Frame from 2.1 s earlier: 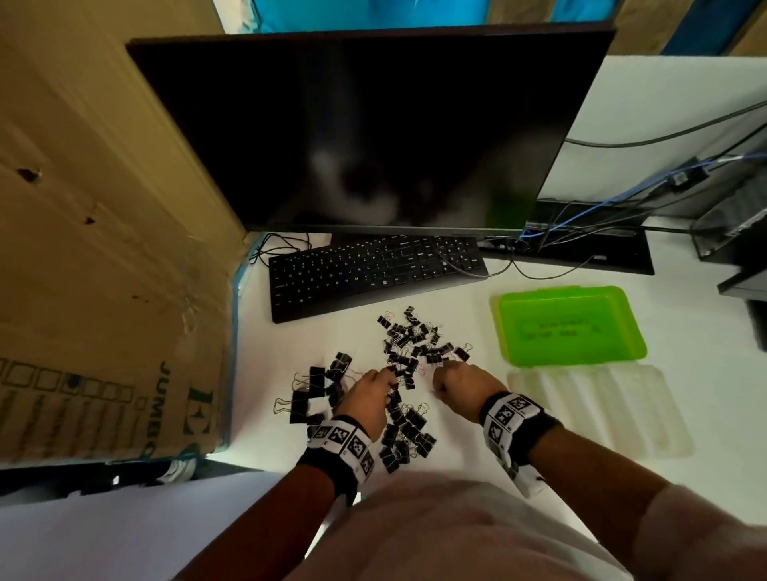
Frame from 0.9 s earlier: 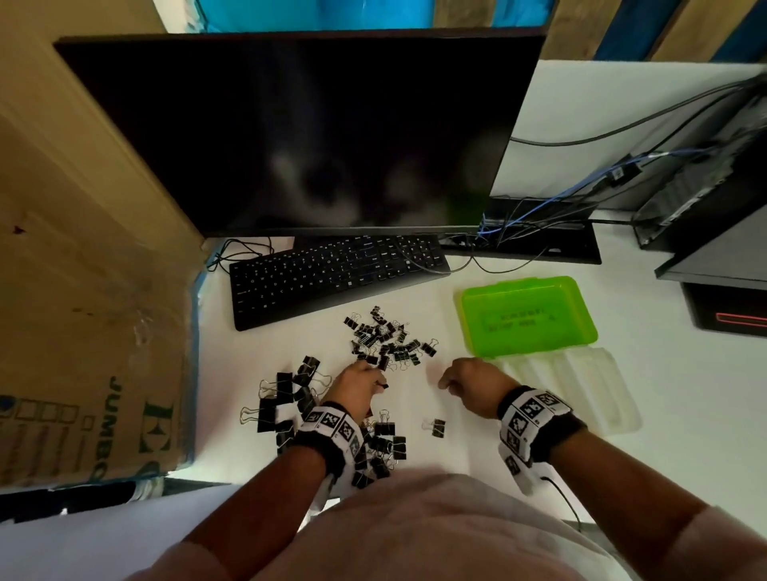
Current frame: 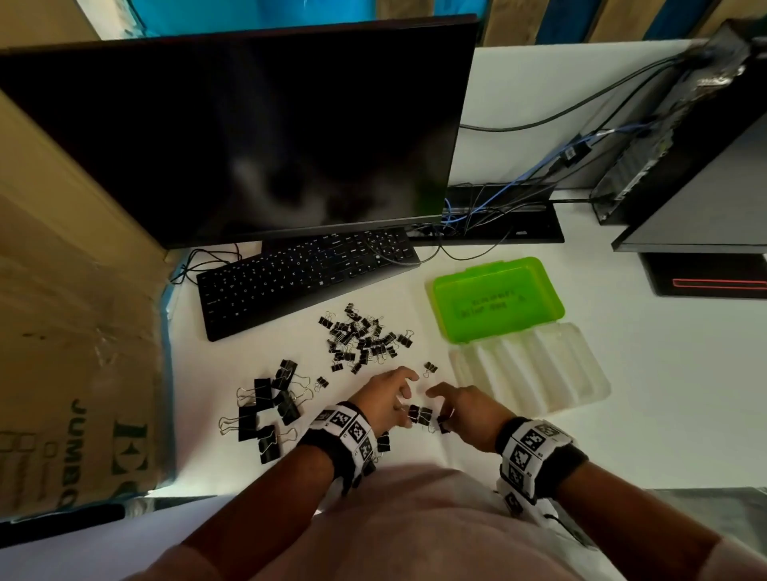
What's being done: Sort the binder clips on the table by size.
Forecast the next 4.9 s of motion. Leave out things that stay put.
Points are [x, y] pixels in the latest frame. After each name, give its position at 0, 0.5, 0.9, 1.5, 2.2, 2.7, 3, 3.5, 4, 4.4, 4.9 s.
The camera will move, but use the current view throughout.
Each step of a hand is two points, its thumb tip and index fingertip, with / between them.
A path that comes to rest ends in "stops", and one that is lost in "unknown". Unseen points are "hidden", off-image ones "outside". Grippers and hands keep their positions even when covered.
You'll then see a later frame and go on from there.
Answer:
left hand: [407, 420]/[418, 380] [367, 370]/[383, 355] [379, 363]/[382, 343] [407, 399]/[406, 393] [343, 333]/[342, 325] [333, 331]/[332, 332] [319, 325]/[321, 328] [307, 327]/[319, 325] [391, 381]/[394, 377] [310, 363]/[325, 330] [309, 325]/[317, 320]
right hand: [450, 418]/[427, 392] [435, 365]/[412, 359] [410, 339]/[399, 336] [430, 388]/[413, 376] [406, 335]/[402, 342] [410, 370]/[410, 375] [374, 360]/[359, 354] [376, 354]/[386, 356] [417, 386]/[422, 390] [386, 358]/[372, 353] [368, 347]/[356, 346]

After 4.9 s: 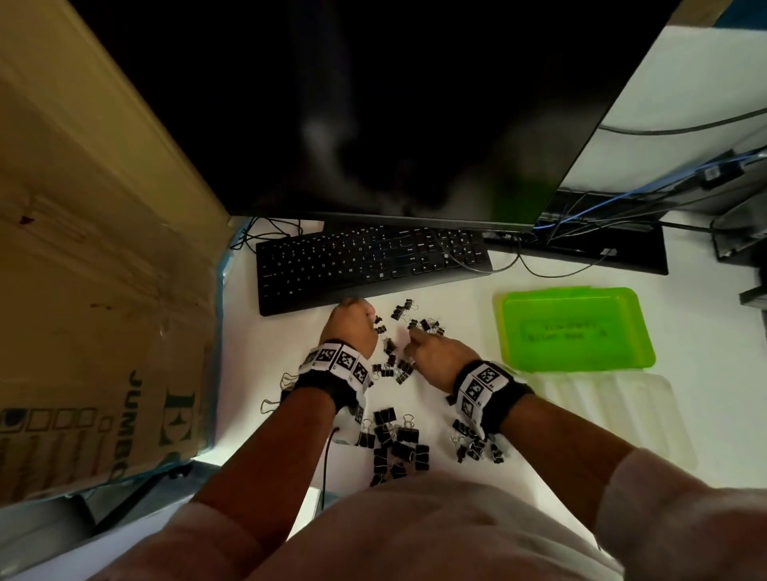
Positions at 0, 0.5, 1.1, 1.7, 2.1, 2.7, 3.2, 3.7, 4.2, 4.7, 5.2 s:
bunch of small black binder clips: [405, 333] [405, 333] [405, 333] [405, 333] [405, 333] [405, 333] [405, 333] [405, 333] [405, 333] [449, 336] [444, 345]
left hand: [363, 320]/[372, 316] [406, 318]/[410, 304] [424, 336]/[424, 330] [425, 365]/[425, 360] [422, 356]/[423, 357] [449, 405]/[460, 404] [367, 376]/[393, 348] [374, 388]/[382, 333] [403, 387]/[391, 319] [419, 380]/[421, 303] [412, 386]/[412, 309]
right hand: [422, 356]/[408, 350] [443, 378]/[439, 375] [464, 356]/[455, 352] [443, 345]/[427, 348] [503, 377]/[485, 380] [510, 385]/[482, 362] [476, 375]/[474, 366] [461, 413]/[448, 415] [451, 389]/[447, 365] [464, 365]/[457, 313] [460, 380]/[443, 324]

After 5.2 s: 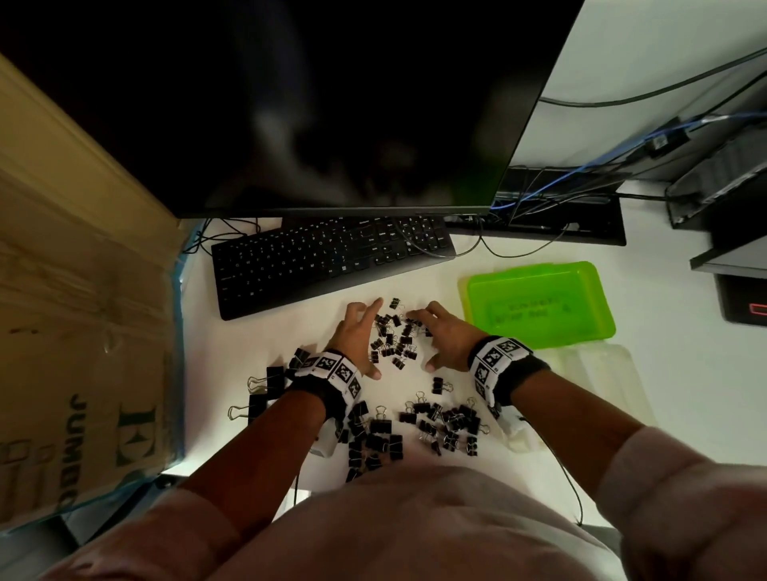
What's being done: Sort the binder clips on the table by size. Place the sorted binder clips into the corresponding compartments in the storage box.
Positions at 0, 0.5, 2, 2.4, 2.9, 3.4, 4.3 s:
bunch of small black binder clips: [394, 339] [399, 356] [542, 446] [547, 457] [575, 479] stops
handful of small black binder clips: hidden hidden [412, 348] [436, 354] [501, 386] hidden hidden
left hand: [382, 377]/[377, 300] [394, 381]/[398, 333] [421, 366]/[417, 350] [449, 372]/[443, 354] [506, 404]/[507, 389] [497, 385]/[539, 386] [415, 379]/[431, 324]
right hand: [429, 367]/[409, 312] [418, 386]/[404, 328] [516, 415]/[523, 422] [530, 410]/[524, 408] [533, 415]/[535, 401] [540, 418]/[539, 398] [535, 421]/[524, 380]

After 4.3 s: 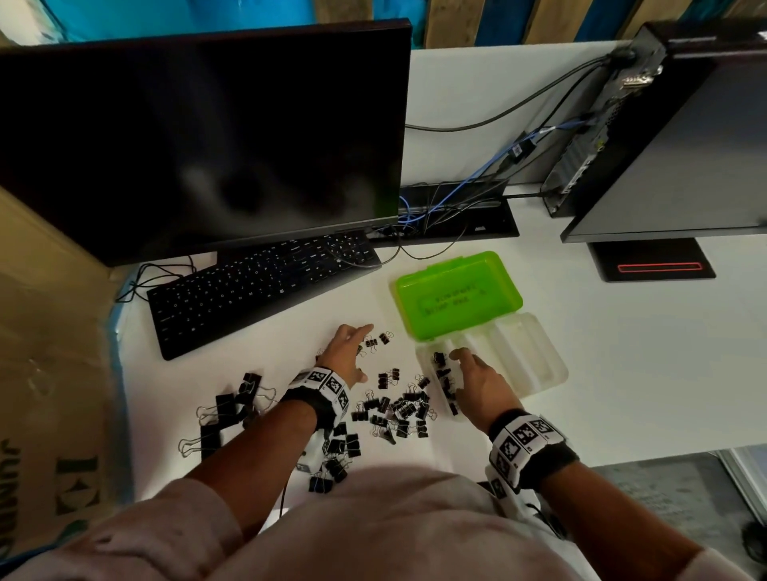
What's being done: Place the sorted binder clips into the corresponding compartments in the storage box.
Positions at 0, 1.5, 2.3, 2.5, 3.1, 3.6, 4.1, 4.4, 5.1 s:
few small black binder clips: [374, 343] [356, 356] [440, 355] [441, 359] [441, 359] hidden hidden hidden hidden
few small black binder clips: hidden hidden hidden hidden hidden hidden [370, 374] [362, 367] [340, 367]
left hand: [362, 380]/[369, 327] [352, 352]/[356, 353] [431, 354]/[452, 345] [409, 352]/[422, 339] [345, 383]/[348, 337] [365, 397]/[381, 351] [372, 396]/[379, 361] [366, 378]/[369, 367] [346, 382]/[349, 374]
right hand: [467, 389]/[453, 357] [425, 402]/[426, 402] [463, 376]/[451, 370] [458, 388]/[450, 373] [475, 404]/[455, 350] [436, 388]/[412, 372] [397, 378]/[384, 358] [383, 379]/[379, 363] [392, 373]/[388, 368]

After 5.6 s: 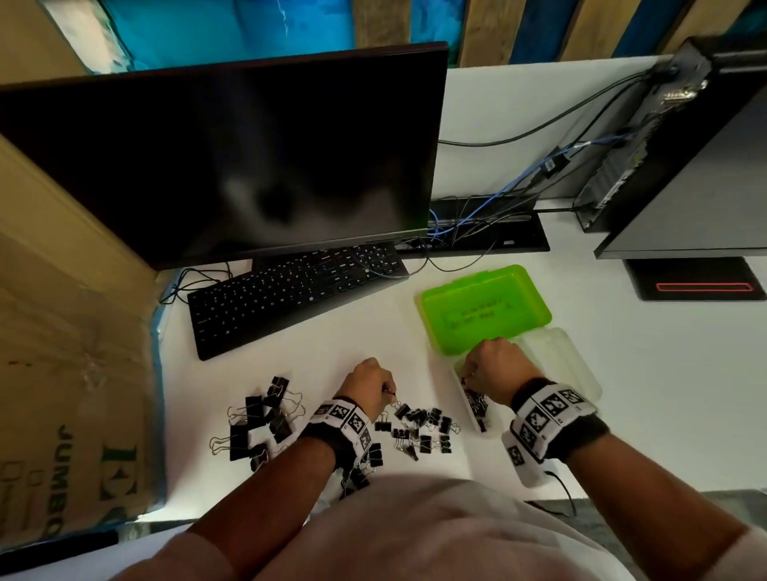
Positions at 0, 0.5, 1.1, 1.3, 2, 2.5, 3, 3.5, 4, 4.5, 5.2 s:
bunch of medium black binder clips: [418, 430] [418, 430] [418, 430] [418, 430] [418, 430] [418, 430] [418, 430] [418, 430] [418, 430] [417, 427] [470, 386]
few small black binder clips: [388, 389] [391, 381] [462, 378] [478, 378] hidden hidden hidden hidden hidden hidden hidden
left hand: [392, 396]/[392, 391] [385, 387]/[388, 391] [462, 385]/[466, 386] [480, 388]/[483, 383] [454, 406]/[450, 391] [455, 356]/[454, 351] [455, 365]/[466, 364] [393, 415]/[382, 390] [377, 478]/[355, 399] [410, 453]/[408, 409] [445, 453]/[442, 373]
right hand: [471, 374]/[464, 375] [484, 378]/[469, 377] [512, 372]/[488, 360] [511, 395]/[493, 376] [486, 402]/[475, 386] [500, 414]/[484, 405] [512, 376]/[506, 351] [512, 372]/[499, 338] [447, 410]/[434, 367] [431, 438]/[417, 420] [473, 402]/[476, 400]

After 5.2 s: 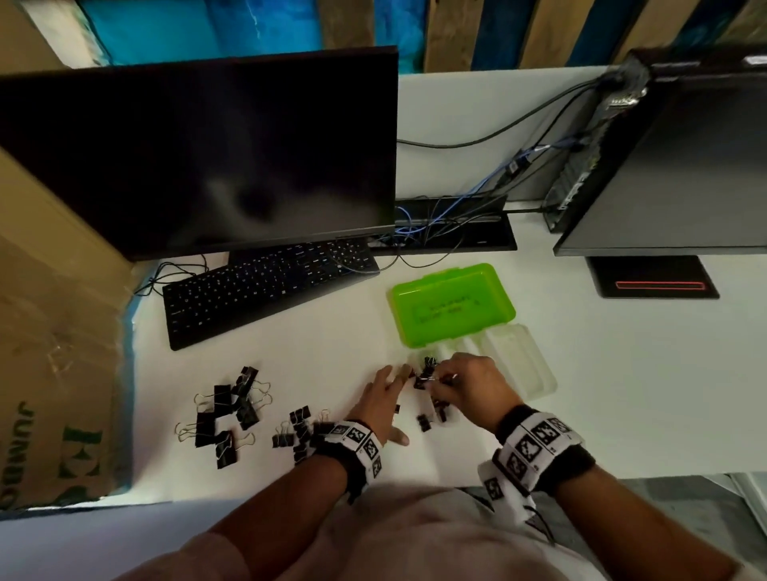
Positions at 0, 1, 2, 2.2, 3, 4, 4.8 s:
bunch of medium black binder clips: [428, 374] [474, 391] stops
few medium black binder clips: hidden [409, 395] [354, 371] [346, 369] [477, 366] hidden hidden
left hand: [405, 440]/[406, 363] [415, 402]/[413, 391] [361, 382]/[362, 369] [354, 379]/[354, 365] [479, 376]/[484, 362] [381, 346]/[400, 342] [336, 481]/[304, 403]
right hand: [428, 387]/[432, 386] [485, 384]/[472, 374] [394, 413]/[382, 405] [393, 380]/[383, 366] [491, 399]/[499, 400] [463, 388]/[447, 375] [440, 347]/[433, 343]

